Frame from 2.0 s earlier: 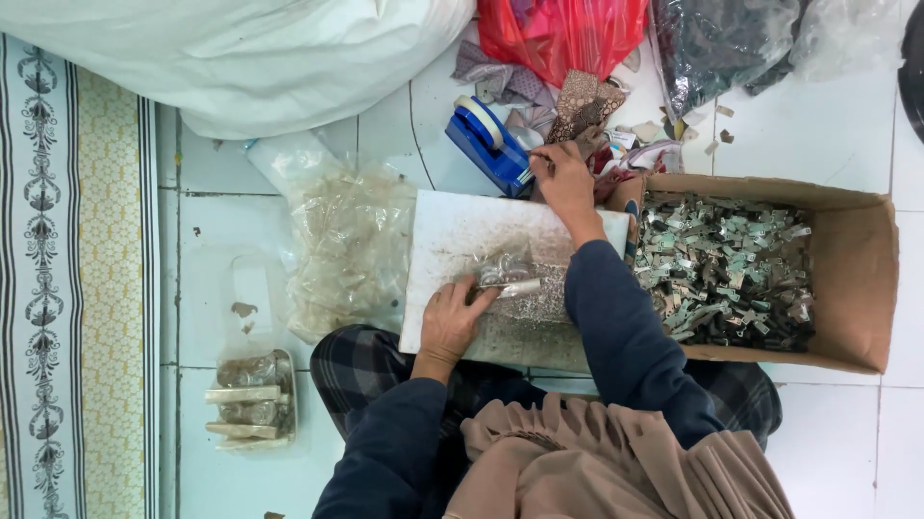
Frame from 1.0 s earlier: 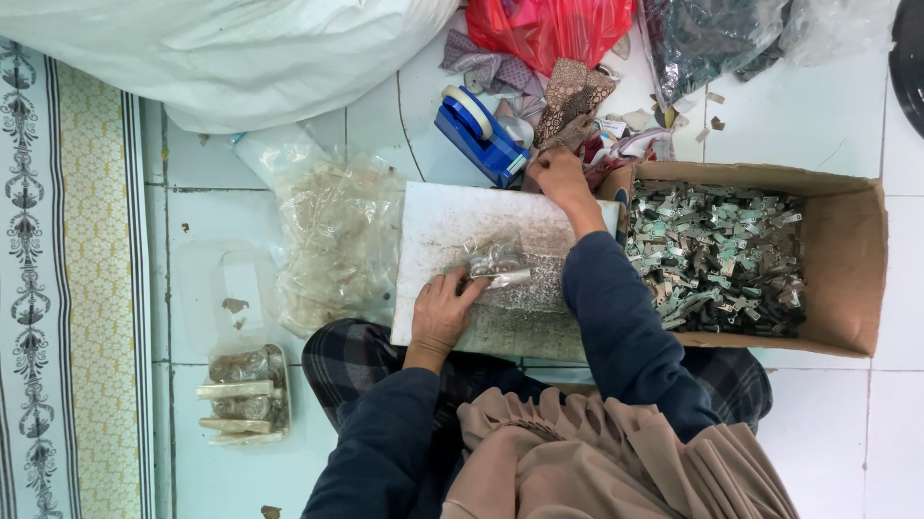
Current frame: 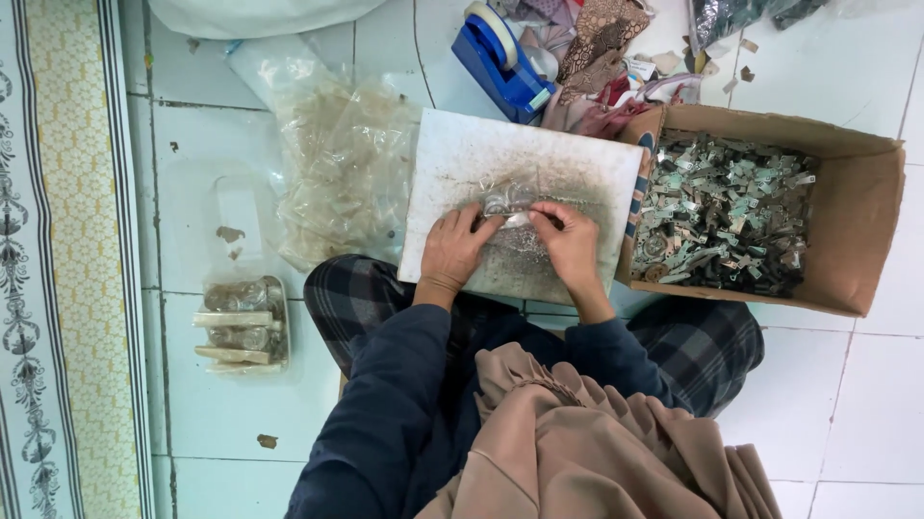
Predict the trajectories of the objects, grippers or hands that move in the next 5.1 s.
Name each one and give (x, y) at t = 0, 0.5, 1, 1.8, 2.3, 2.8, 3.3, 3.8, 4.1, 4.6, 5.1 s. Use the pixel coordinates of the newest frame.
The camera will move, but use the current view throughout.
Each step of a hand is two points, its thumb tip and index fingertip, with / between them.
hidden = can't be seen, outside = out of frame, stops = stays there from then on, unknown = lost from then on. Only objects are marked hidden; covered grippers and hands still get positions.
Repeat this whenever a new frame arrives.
small clear packet of metal parts: (511, 209) (504, 211) (504, 235) (254, 358) (224, 351) (214, 372) stops
brown patterned cloth: (601, 43) (601, 43) (601, 43) (601, 43) (601, 43) (601, 43) (600, 33) (573, 113) (536, 265) (521, 263) (603, 287)
left hand: (484, 216)/(498, 214) (477, 219)/(489, 216) (487, 225)/(489, 219) (265, 323)/(248, 307) (228, 332)/(205, 316) (365, 269)/(362, 245) (531, 234)/(540, 218) (499, 203)/(511, 189) (504, 237)/(520, 220) (503, 265)/(499, 240) (612, 318)/(602, 274)
right hand: (533, 216)/(534, 208) (523, 211)/(545, 188) (534, 199)/(551, 193) (309, 320)/(298, 316) (290, 341)/(273, 325) (401, 272)/(391, 250) (579, 86)/(582, 39) (579, 125)/(589, 128) (540, 303)/(559, 245) (556, 320)/(531, 281) (575, 327)/(544, 286)

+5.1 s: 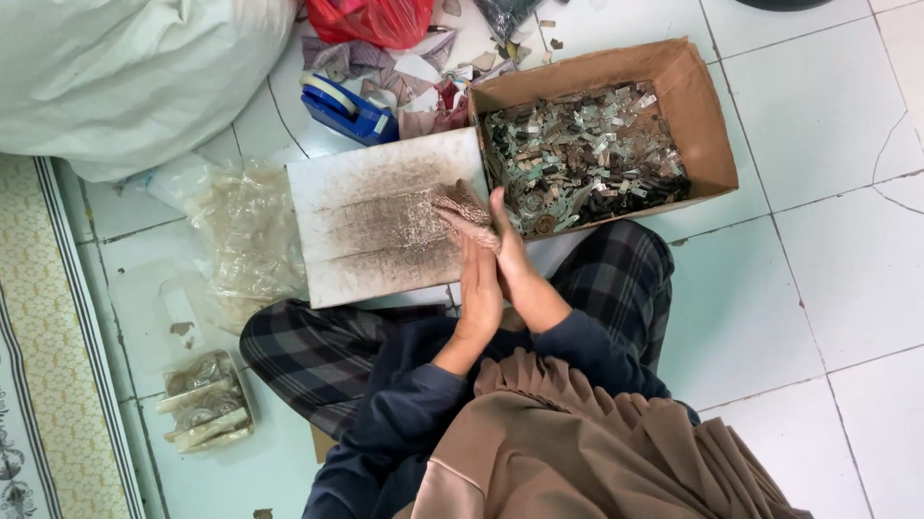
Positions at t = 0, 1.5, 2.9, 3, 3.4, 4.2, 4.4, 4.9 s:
brown patterned cloth: (466, 216) (415, 66) (436, 69) stops
round slotted metal disc: hidden hidden (549, 183) (543, 186) (506, 178) hidden hidden hidden
round slotted metal disc: hidden hidden (513, 169) (509, 173) (469, 194) hidden hidden hidden
left hand: (489, 239)/(478, 214) (388, 54)/(358, 53) (507, 173)/(506, 167) (504, 177)/(501, 172) (470, 200)/(467, 184) (522, 257)/(525, 204) (518, 267)/(525, 202) (514, 250)/(524, 223)
right hand: (457, 257)/(439, 245) (551, 190)/(550, 169) (552, 183)/(550, 178) (546, 185)/(543, 179) (514, 179)/(506, 161) (541, 207)/(545, 186) (538, 200)/(538, 171) (563, 219)/(556, 218)

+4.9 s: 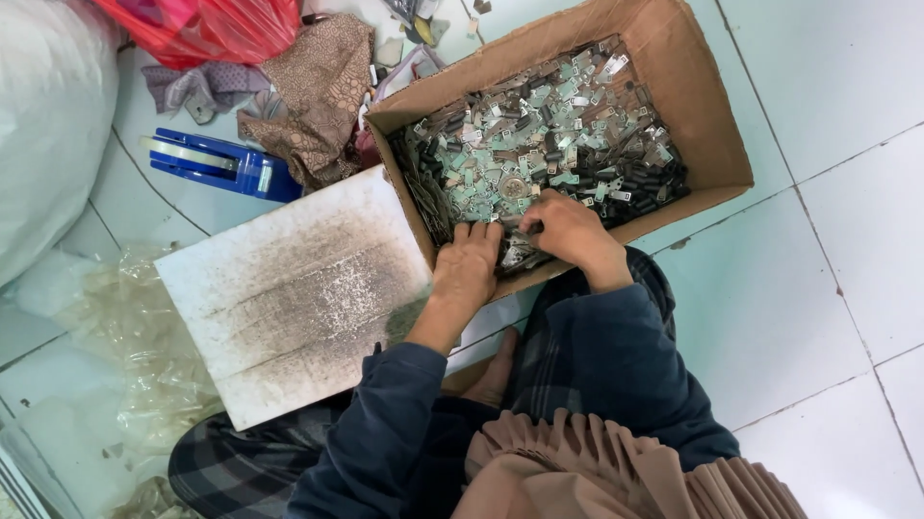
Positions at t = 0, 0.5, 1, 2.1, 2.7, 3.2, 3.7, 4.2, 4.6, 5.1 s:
round slotted metal disc: hidden hidden hidden (536, 169) (551, 167) (468, 171) (459, 169) (481, 195) (488, 223) (496, 252)
round slotted metal disc: hidden hidden hidden hidden hidden hidden hidden (501, 217) (512, 242) (534, 216)
left hand: (486, 272)/(492, 240) (485, 239)/(482, 203) (472, 214)/(476, 188) (479, 230)/(491, 222) (491, 244)/(491, 222) (450, 178)/(452, 171) (441, 174)/(443, 163) (461, 195)/(466, 186) (475, 247)/(483, 250) (482, 244)/(484, 241)
right hand: (534, 238)/(526, 234) (536, 202)/(534, 192) (519, 188)/(504, 172) (539, 170)/(540, 157) (560, 166)/(552, 141) (495, 196)/(504, 199) (468, 215)/(473, 217) (511, 212)/(513, 216) (519, 245)/(507, 237) (526, 214)/(518, 193)

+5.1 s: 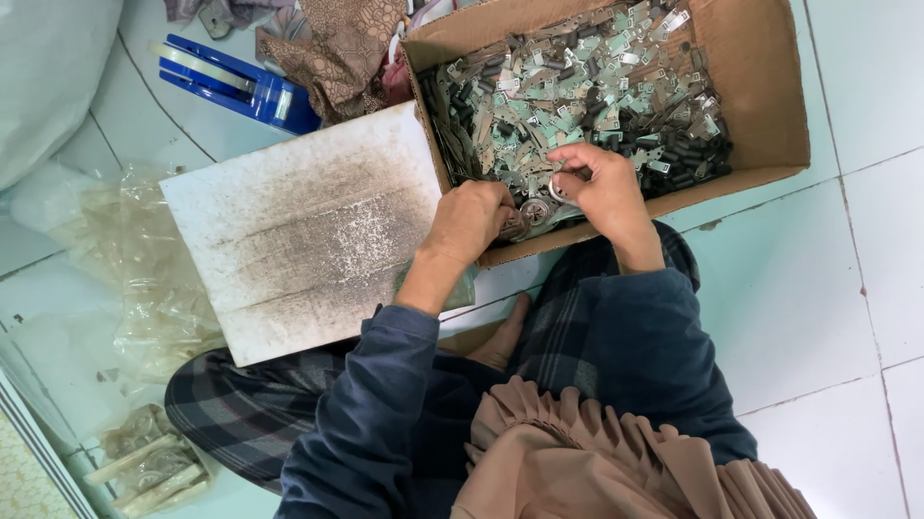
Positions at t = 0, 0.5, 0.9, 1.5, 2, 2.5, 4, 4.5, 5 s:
round slotted metal disc: (511, 222) (431, 229) (330, 261) (317, 240) (338, 246) stops
round slotted metal disc: (563, 187) (462, 220) (337, 234) (331, 215) stops
round slotted metal disc: hidden hidden (526, 265) (526, 265) hidden hidden (355, 260) (350, 269) (350, 269)
round slotted metal disc: (518, 229) (518, 229) (518, 229) (518, 229) hidden hidden (360, 283) (357, 296) (357, 296)
left hand: (504, 212)/(506, 210) (413, 234)/(414, 226) (325, 270)/(325, 262) (330, 251)/(317, 240) (517, 190)/(522, 194) (507, 190)/(520, 184) (366, 290)/(348, 278) (466, 252)/(466, 228) (534, 202)/(543, 186)
right hand: (555, 184)/(550, 161) (466, 211)/(457, 188) (348, 228)/(328, 207) (348, 212)/(329, 200) (543, 206)/(539, 194) (539, 209)/(541, 201) (354, 249)/(354, 238) (513, 171)/(512, 155) (580, 199)/(572, 177)

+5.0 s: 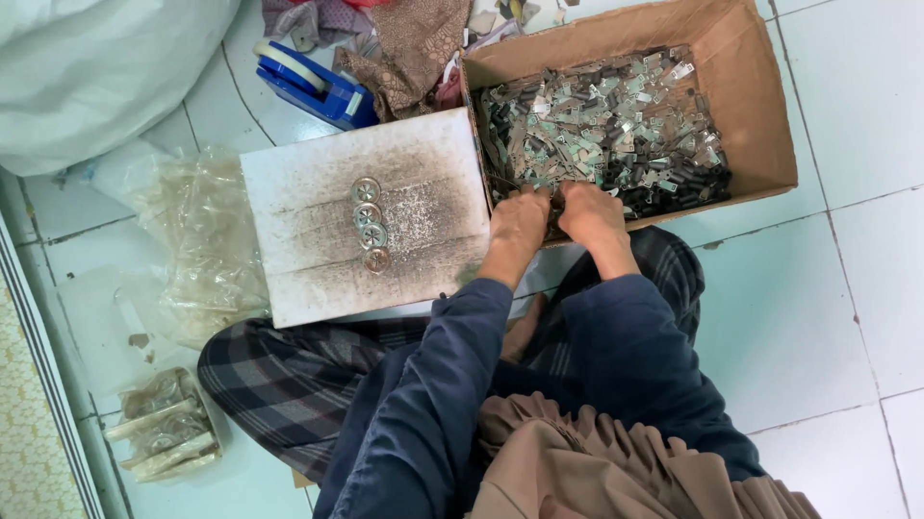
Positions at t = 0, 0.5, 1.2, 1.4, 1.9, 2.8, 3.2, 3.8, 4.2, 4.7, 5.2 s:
round slotted metal disc: hidden (538, 190) (357, 177) (357, 176) (356, 177) (359, 159) stops
round slotted metal disc: hidden (557, 181) (386, 174) (386, 173) (383, 170) (386, 154) stops
round slotted metal disc: hidden hidden (529, 235) (529, 235) (529, 235) (532, 203) (534, 187) (512, 156) (506, 146) stops
left hand: (530, 215)/(538, 202) (541, 201)/(543, 180) (353, 180)/(348, 162) (350, 178)/(345, 161) (354, 182)/(345, 165) (531, 228)/(536, 221) (533, 200)/(537, 184) (506, 166)/(513, 146) (503, 154)/(505, 136) stops
right hand: (570, 210)/(563, 195) (556, 188)/(559, 176) (403, 171)/(400, 158) (400, 169)/(396, 159) (389, 164)/(389, 151) (556, 215)/(556, 215) (564, 202)/(554, 197) (525, 220)/(529, 174) (526, 245)/(528, 218) (570, 218)/(573, 209) (600, 199)/(590, 194)

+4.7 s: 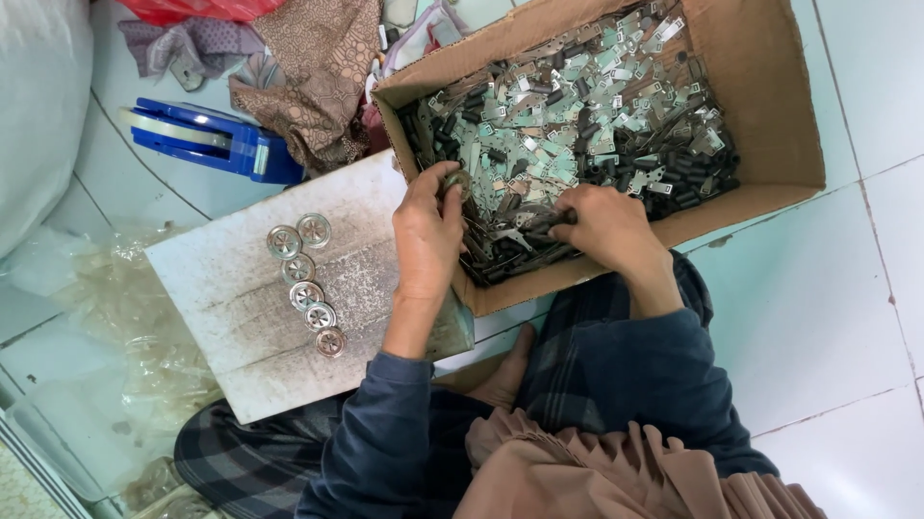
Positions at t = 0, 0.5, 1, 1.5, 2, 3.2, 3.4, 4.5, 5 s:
round slotted metal disc: (456, 185) (457, 184) (452, 184) (454, 187) (452, 187) (453, 188) (451, 192) (449, 251) (334, 283)
round slotted metal disc: hidden hidden hidden hidden hidden (506, 211) (523, 218) (521, 216) (349, 237)
left hand: (454, 189)/(454, 169) (452, 188)/(455, 168) (453, 188)/(453, 167) (453, 191)/(455, 169) (454, 192)/(454, 172) (452, 191)/(454, 171) (452, 193)/(454, 173) (445, 255)/(440, 233) (347, 282)/(335, 262)
right hand: (557, 234)/(561, 218) (590, 206)/(579, 199) (527, 201)/(517, 195) (534, 229)/(531, 220) (518, 232)/(524, 196) (507, 223)/(504, 201) (523, 232)/(516, 208) (532, 216)/(527, 188) (360, 231)/(340, 220)

